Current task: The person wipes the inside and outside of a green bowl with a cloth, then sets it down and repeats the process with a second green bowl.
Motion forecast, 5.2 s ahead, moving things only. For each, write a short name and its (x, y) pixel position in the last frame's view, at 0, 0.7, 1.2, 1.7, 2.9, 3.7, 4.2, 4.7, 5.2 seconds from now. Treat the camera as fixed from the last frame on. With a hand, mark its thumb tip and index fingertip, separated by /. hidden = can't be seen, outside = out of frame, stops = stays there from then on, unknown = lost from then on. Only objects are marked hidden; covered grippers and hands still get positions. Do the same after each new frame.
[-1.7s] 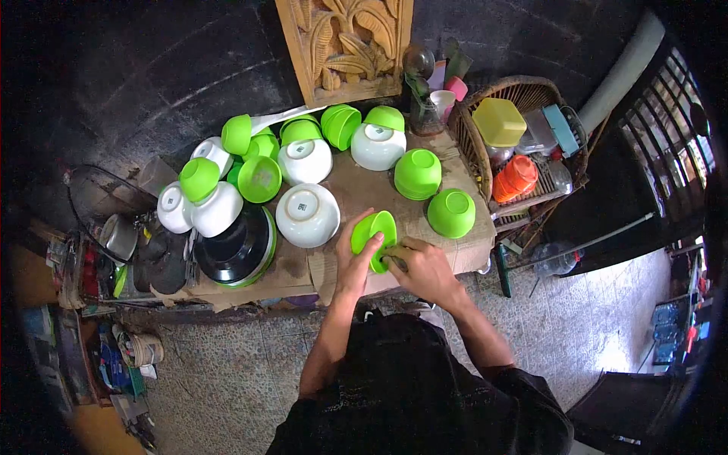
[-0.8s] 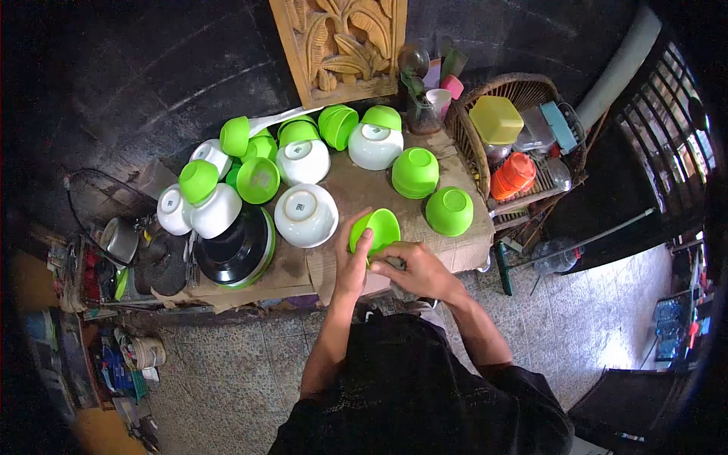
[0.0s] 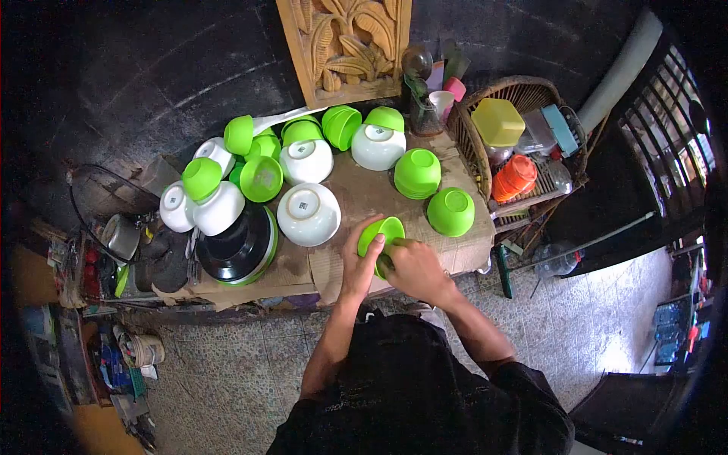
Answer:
green plastic bowl: (381, 240) (378, 252) (378, 241) (362, 237) (377, 237) (379, 251) (368, 237) (381, 236) (391, 264)
grey-brown cloth: (387, 263) (409, 261) (417, 239) (389, 250) (399, 237) (410, 238) (392, 247) (380, 250) (424, 238)
left hand: (382, 235)/(379, 218) (364, 225)/(385, 219) (348, 222)/(372, 216) (329, 229)/(351, 219) (343, 221)/(366, 216) (357, 223)/(373, 233) (347, 227)/(361, 219) (354, 223)/(369, 228) (378, 228)/(387, 240)
right hand: (389, 261)/(387, 255) (383, 276)/(384, 258) (406, 234)/(408, 225) (385, 261)/(381, 245) (395, 248)/(393, 231) (400, 236)/(401, 224) (386, 262)/(383, 243) (377, 263)/(367, 246) (405, 235)/(407, 237)

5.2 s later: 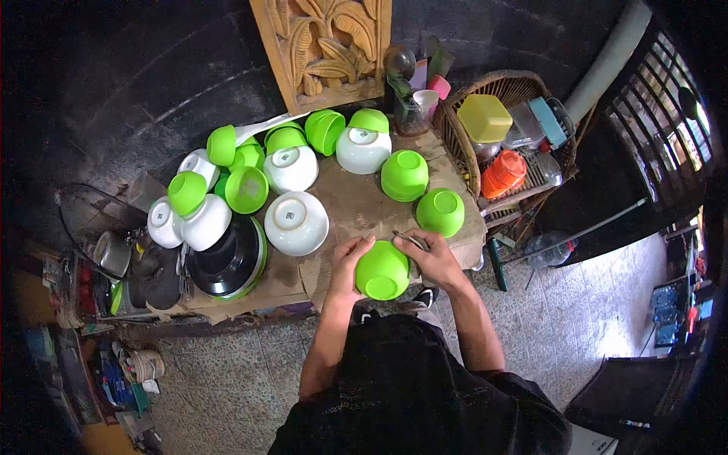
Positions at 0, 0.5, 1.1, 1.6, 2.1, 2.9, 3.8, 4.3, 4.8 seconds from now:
green plastic bowl: (382, 271) (396, 247) (390, 213) (446, 207) (441, 211) stops
green plastic bowl: (369, 121) (369, 121) (369, 121) (369, 121) (369, 121) (372, 122) (384, 225) (361, 246) (363, 255)
grey-brown cloth: (414, 243) (427, 266) (423, 260) (415, 282) (410, 277) (428, 267) (419, 261) (407, 262) (374, 253)
left hand: (367, 235)/(376, 247) (378, 227)/(382, 210) (407, 209)/(376, 189) (465, 225)/(455, 184) (453, 201)/(439, 167) (392, 133)/(373, 106) (397, 249)/(351, 200) (323, 242)/(346, 230) (335, 242)/(356, 237)
right hand: (395, 242)/(397, 243) (420, 223)/(402, 230) (402, 253)/(404, 254) (402, 284)/(404, 273) (399, 284)/(400, 273) (418, 272)/(419, 263) (414, 227)/(402, 233) (390, 261)/(390, 263) (374, 256)/(372, 239)

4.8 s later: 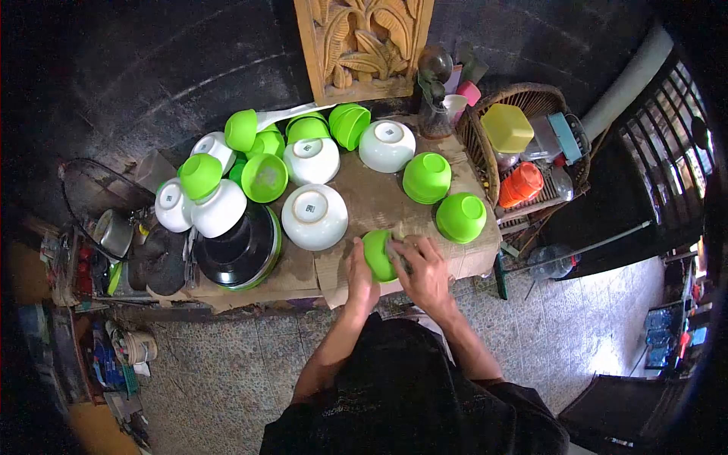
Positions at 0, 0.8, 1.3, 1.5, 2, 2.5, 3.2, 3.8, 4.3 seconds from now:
green plastic bowl: (382, 255) (386, 251) (391, 259) (393, 256) (381, 243) (388, 249) (387, 240) (390, 252) (389, 247)
grey-brown cloth: (398, 254) (390, 262) (418, 251) (411, 247) (397, 272) (432, 246) (391, 265) (432, 246) (399, 264)
left hand: (356, 239)/(377, 235) (357, 239)/(376, 237) (364, 241)/(386, 238) (369, 241)/(390, 244) (348, 230)/(372, 223) (355, 233)/(377, 222) (355, 230)/(378, 224) (363, 236)/(382, 226) (358, 238)/(380, 241)
right hand: (398, 257)/(397, 239) (385, 273)/(382, 256) (411, 253)/(413, 236) (408, 251)/(410, 233) (395, 287)/(387, 273) (423, 247)/(428, 233) (387, 282)/(378, 266) (425, 246)/(427, 228) (395, 274)/(393, 255)

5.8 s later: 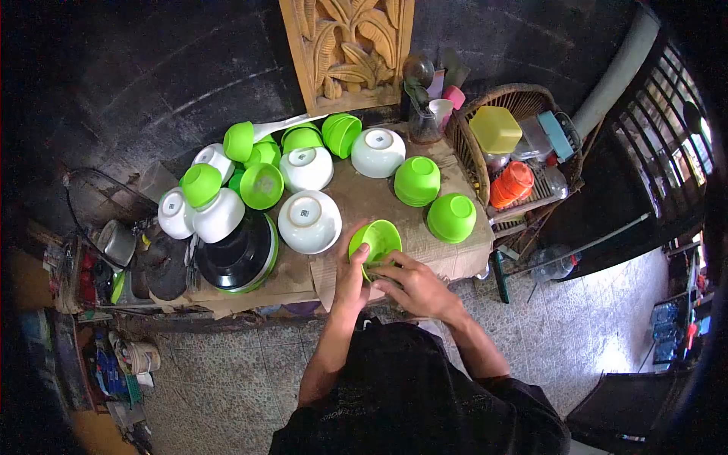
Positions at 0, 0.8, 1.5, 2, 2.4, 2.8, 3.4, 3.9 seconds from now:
green plastic bowl: (375, 247) (377, 253) (383, 251) (379, 254) (386, 255) (376, 251) (376, 265) (372, 254)
grey-brown cloth: (382, 271) (397, 236) (386, 269) (388, 265) (396, 262) (390, 263) (409, 268) (424, 240)
left hand: (366, 245)/(367, 224) (366, 241)/(372, 225) (374, 241)/(380, 229) (369, 239)/(376, 229) (374, 240)/(383, 231) (366, 237)/(372, 227) (358, 235)/(390, 229) (340, 234)/(363, 227)
right hand: (380, 288)/(374, 273) (402, 253)/(393, 238) (380, 252)/(376, 244) (390, 269)/(386, 259) (381, 264)/(378, 250) (391, 268)/(388, 255) (388, 285)/(384, 263) (424, 229)/(428, 215)

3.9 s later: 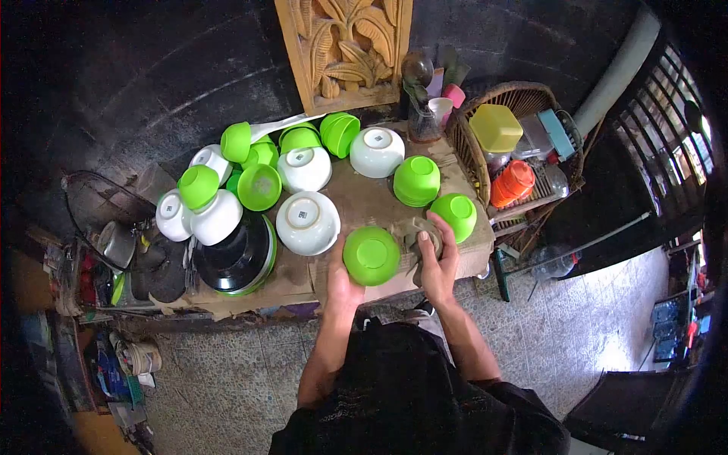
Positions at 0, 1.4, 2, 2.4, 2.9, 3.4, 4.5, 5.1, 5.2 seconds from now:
green plastic bowl: (371, 256) (372, 249) (380, 262) (373, 242) (393, 241) (428, 239) (453, 215) stops
grey-brown cloth: (423, 242) (389, 270) (393, 251) (394, 270) (433, 241) (465, 238) (490, 223) (482, 230) (478, 229)
left hand: (339, 236)/(362, 228) (343, 237)/(364, 226) (357, 238)/(374, 246) (342, 229)/(364, 223) (375, 226)/(394, 215) (430, 224)/(421, 202) (392, 163)/(388, 159) (329, 147)/(337, 136) (331, 153)/(337, 142)
right hand: (424, 231)/(428, 217) (384, 273)/(381, 255) (385, 252)/(381, 234) (387, 280)/(384, 261) (430, 231)/(432, 219) (463, 227)/(463, 220) (482, 215)/(488, 205) (474, 224)/(480, 212) (472, 224)/(479, 211)

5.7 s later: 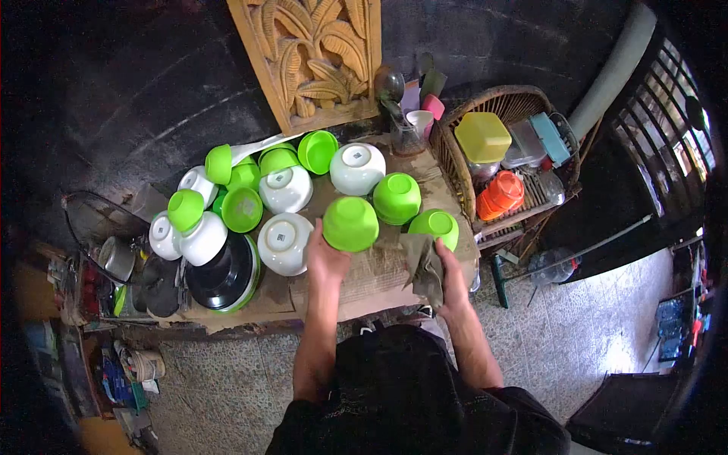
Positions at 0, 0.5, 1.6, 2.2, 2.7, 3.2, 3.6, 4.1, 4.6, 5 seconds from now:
green plastic bowl: (350, 224) (355, 271) (362, 274) (364, 266) (370, 279) (376, 265) (371, 263) (378, 273) (370, 266) (371, 271)
grey-brown cloth: (423, 265) (366, 265) (367, 291) (372, 282) (396, 263) (369, 279) (385, 283) (406, 262) (379, 281) (394, 275)
left hand: (315, 221)/(333, 211) (332, 258)/(348, 251) (331, 260)/(349, 257) (336, 255)/(351, 251) (341, 262)/(357, 259) (350, 259)/(369, 257) (342, 267)/(357, 254) stops
right hand: (440, 239)/(416, 240) (364, 270)/(362, 252) (366, 300)/(360, 287) (369, 289)/(364, 277) (385, 265)/(385, 252) (371, 297)/(363, 282) (389, 299)/(377, 289) (400, 260)/(399, 250) (376, 302)/(367, 289) (390, 282)/(386, 268)

